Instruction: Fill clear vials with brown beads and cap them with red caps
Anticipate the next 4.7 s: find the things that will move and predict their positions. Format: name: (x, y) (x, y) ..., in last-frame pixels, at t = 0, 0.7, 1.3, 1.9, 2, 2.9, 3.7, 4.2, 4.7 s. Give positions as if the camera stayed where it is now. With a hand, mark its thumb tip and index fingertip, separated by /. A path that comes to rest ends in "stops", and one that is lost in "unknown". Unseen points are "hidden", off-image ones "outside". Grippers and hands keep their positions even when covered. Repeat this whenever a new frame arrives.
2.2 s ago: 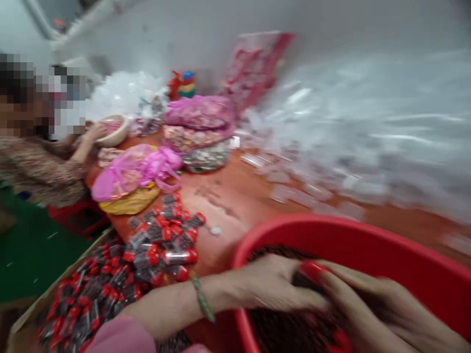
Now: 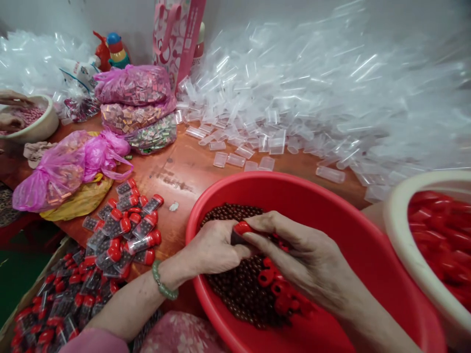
bead-filled vial with red cap: (240, 233) (237, 234) (234, 245) (225, 254) (194, 238) hidden hidden hidden hidden
clear plastic vial: hidden hidden hidden hidden hidden (233, 156) (251, 205) (252, 209) (247, 221)
left hand: (257, 252)/(266, 250) (270, 260)/(259, 254) (255, 229)/(251, 260) (224, 230)/(225, 243) (195, 220)/(196, 244) unknown
right hand: (243, 234)/(240, 234) (228, 258)/(236, 226) (228, 251)/(239, 221) (232, 269)/(228, 240) (234, 259)/(221, 227) (266, 221)/(269, 216) (267, 208)/(241, 192) (257, 211)/(251, 211) (221, 235)/(213, 230)

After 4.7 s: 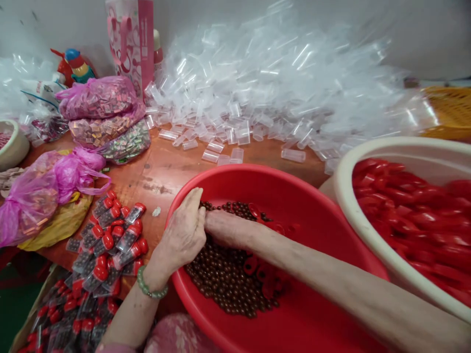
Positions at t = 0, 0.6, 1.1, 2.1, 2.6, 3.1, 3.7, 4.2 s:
clear plastic vial: (222, 216) (210, 242) (210, 249) (209, 241) (208, 237) (203, 238) (206, 237) (222, 251)
red plastic cap: hidden hidden hidden hidden hidden hidden (254, 213) (252, 244)
left hand: (202, 210)/(205, 190) (206, 244)/(204, 210) (230, 259)/(229, 234) (219, 250)/(227, 242) (218, 247)/(224, 243) (220, 252)/(222, 245) (228, 244)/(224, 233) (250, 256)/(233, 243)
right hand: (205, 234)/(197, 230) (213, 261)/(193, 241) (218, 261)/(213, 264) (213, 253)/(206, 240) (208, 250)/(233, 244) (237, 214)/(232, 214) (258, 217)/(254, 222) (270, 229)/(263, 216)

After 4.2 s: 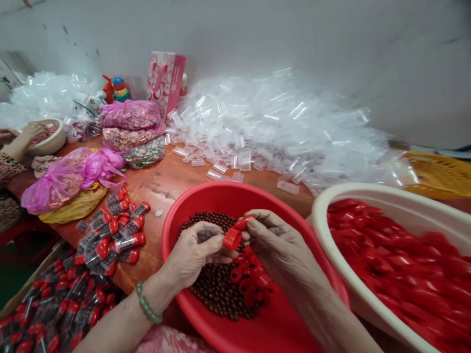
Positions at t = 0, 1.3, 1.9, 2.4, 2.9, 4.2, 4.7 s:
clear plastic vial: (210, 241) (199, 241) (209, 267) (212, 265) (211, 267) (203, 268) (150, 230)
red plastic cap: (234, 236) (223, 247) (218, 261) (218, 254) (218, 255) (204, 249) (149, 216)
left hand: (229, 237)/(220, 235) (216, 250)/(210, 240) (244, 297)/(228, 286) (239, 282)/(221, 282) (237, 284)/(216, 287) (204, 229)/(214, 255) (140, 207)/(162, 219)
right hand: (247, 222)/(247, 218) (222, 250)/(222, 238) (225, 266)/(210, 252) (223, 257)/(216, 252) (220, 259)/(219, 257) (201, 270)/(199, 236) (240, 244)/(236, 232)

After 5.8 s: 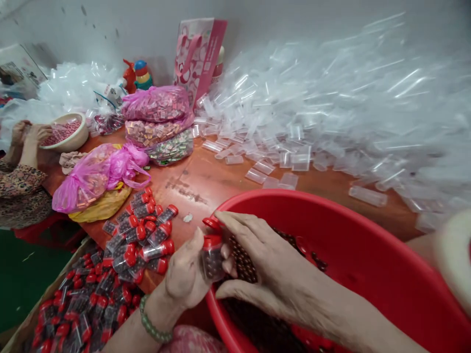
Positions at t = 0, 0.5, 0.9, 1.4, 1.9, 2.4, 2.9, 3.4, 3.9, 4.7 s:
clear plastic vial: (213, 263) (225, 267) (228, 261) (242, 262) (239, 257) (250, 266) (241, 269) (242, 269) (233, 250) (235, 249)
red plastic cap: (213, 238) (225, 241) (228, 245) (244, 247) (240, 242) (251, 251) (243, 259) (243, 259) (231, 240) (233, 239)
left hand: (202, 224)/(229, 252) (214, 229)/(245, 254) (261, 266)/(242, 283) (283, 269)/(261, 282) (265, 261)/(259, 283) (280, 272)/(259, 281) (282, 287)/(255, 287) (290, 307)/(259, 288) (261, 271)/(264, 264) (265, 266)/(252, 266)
right hand: (214, 287)/(211, 221) (220, 273)/(218, 236) (225, 276)/(221, 239) (240, 275)/(232, 237) (240, 272)/(234, 232) (248, 274)/(240, 240) (248, 260)/(243, 262) (249, 262)/(245, 268) (219, 292)/(226, 233) (229, 266)/(223, 232)

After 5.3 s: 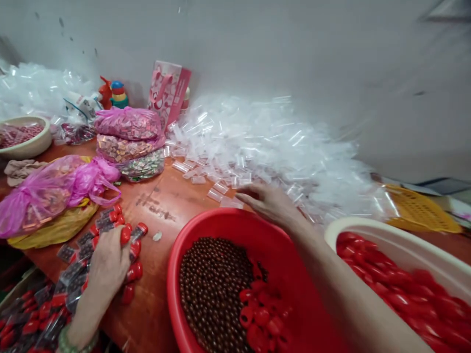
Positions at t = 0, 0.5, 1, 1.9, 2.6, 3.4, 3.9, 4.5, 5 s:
clear plastic vial: hidden hidden (232, 245) (199, 285) (219, 292) (219, 294) (206, 277) (222, 293) (224, 293)
red plastic cap: hidden hidden hidden hidden hidden hidden hidden (260, 276) (248, 292)
left hand: (130, 238)/(128, 229) (114, 238)/(109, 224) (184, 270)/(186, 251) (179, 269)/(195, 255) (230, 310)/(222, 263) (237, 308)/(229, 291) (223, 288)/(218, 275) (241, 303)/(239, 299) (250, 306)/(237, 291)

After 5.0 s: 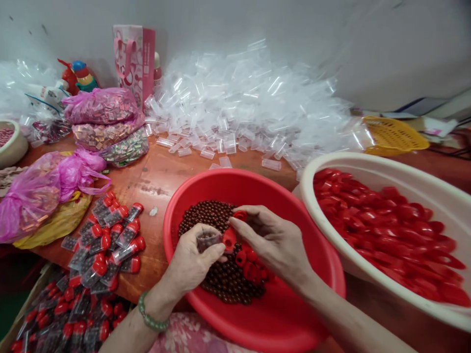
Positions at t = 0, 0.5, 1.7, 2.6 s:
clear plastic vial: (210, 242) (201, 236) (210, 247) (204, 245)
red plastic cap: (230, 236) (218, 236) (214, 235) (204, 230)
left hand: (231, 246)/(222, 238) (220, 244)/(213, 231) (229, 259)/(226, 256) (227, 246)/(219, 260)
right hand: (231, 220)/(232, 217) (228, 244)/(212, 232) (218, 239)/(212, 234) (202, 255)/(202, 225)

